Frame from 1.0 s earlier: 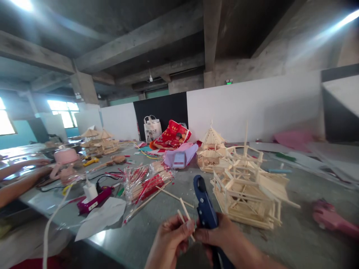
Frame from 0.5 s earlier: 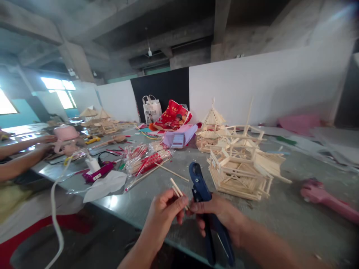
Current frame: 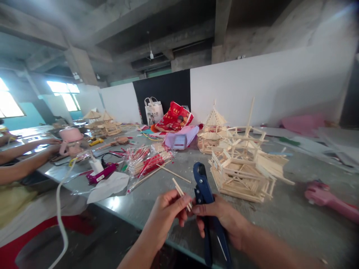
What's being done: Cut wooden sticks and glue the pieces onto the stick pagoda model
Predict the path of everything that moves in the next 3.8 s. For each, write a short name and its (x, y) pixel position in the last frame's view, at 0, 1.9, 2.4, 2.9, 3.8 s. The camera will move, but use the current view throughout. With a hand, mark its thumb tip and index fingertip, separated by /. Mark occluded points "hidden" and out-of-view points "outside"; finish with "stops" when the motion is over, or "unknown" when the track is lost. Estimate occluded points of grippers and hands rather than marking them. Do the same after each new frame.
dark blue cutting pliers: (209, 209) hidden hidden (216, 215) (204, 202)
short wooden stick: (181, 197) (172, 198) (189, 210) (190, 214) (170, 199)
short wooden stick: (182, 193) (174, 194) (191, 205) (193, 207) (172, 197)
left hand: (190, 196)/(192, 206) (174, 205)/(173, 209) (195, 218)/(191, 221) (194, 219)/(190, 226) (175, 203)/(171, 204)

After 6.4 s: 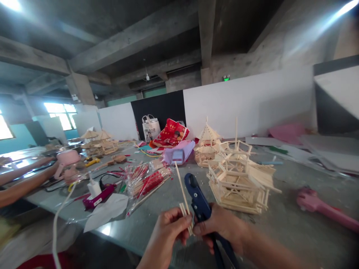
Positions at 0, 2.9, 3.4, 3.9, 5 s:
dark blue cutting pliers: (206, 218) hidden (208, 229) (201, 223) hidden
long wooden stick: (183, 196) (185, 207) (184, 207) (175, 201) hidden
short wooden stick: (185, 218) (181, 234) (180, 232) (168, 222) hidden
short wooden stick: (187, 218) (179, 234) (178, 233) (166, 222) (184, 195)
left hand: (192, 214)/(193, 222) (189, 239)/(182, 240) (187, 237)/(181, 237) (174, 226)/(169, 226) (190, 196)/(183, 198)

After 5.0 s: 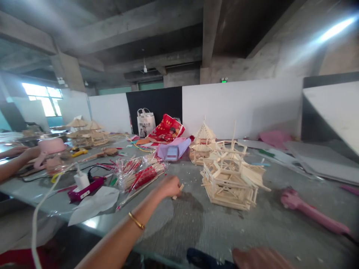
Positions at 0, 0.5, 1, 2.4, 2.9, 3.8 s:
dark blue cutting pliers: hidden hidden (218, 230) (202, 196) (206, 206) (197, 217)
long wooden stick: hidden hidden (183, 189) (171, 201) (170, 198) (179, 205)
short wooden stick: hidden hidden (163, 205) (167, 212) (167, 212) (174, 220)
short wooden stick: (178, 191) (195, 198) stops
left hand: (183, 193)/(176, 194) (206, 184)/(202, 187) (171, 204)/(165, 210) (172, 215)/(169, 221) (171, 214)/(169, 222) (178, 223)/(176, 230)

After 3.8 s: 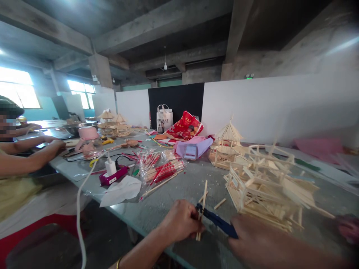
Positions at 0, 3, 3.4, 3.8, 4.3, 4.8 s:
dark blue cutting pliers: (225, 226) (253, 233) (253, 234) (254, 235) (257, 238) (255, 238)
long wooden stick: (203, 208) hidden (197, 189) (192, 194) stops
short wooden stick: (199, 223) hidden (189, 190) (187, 195) (188, 198) (189, 197)
right hand: (234, 238)/(235, 241) (252, 242)/(254, 264) (256, 241)/(255, 266) (257, 241)/(256, 265) (257, 242)/(255, 265) (255, 244)/outside

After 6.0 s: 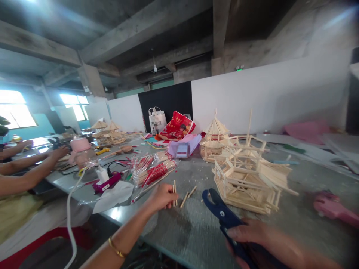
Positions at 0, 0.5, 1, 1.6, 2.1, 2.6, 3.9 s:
dark blue cutting pliers: (231, 223) (223, 227) (217, 229) (208, 222) (211, 235) (196, 238) (179, 207)
long wooden stick: (175, 191) (183, 193) (180, 195) (180, 195) (180, 195) (180, 195) hidden
short wooden stick: (173, 195) (175, 192) (177, 190) (182, 187) (184, 186) (171, 188) (206, 177)
left hand: (179, 196)/(176, 200) (183, 200)/(180, 203) (181, 190)/(176, 199) (187, 190)/(184, 192) (186, 189)/(183, 191) (175, 188)/(171, 192) (211, 177)/(208, 183)

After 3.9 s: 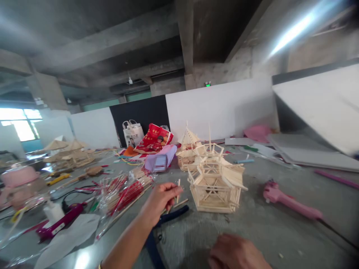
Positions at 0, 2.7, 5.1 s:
short wooden stick: (178, 191) (193, 207) (246, 224)
left hand: (182, 189)/(181, 196) (196, 202)/(195, 205) (239, 230)/(244, 234)

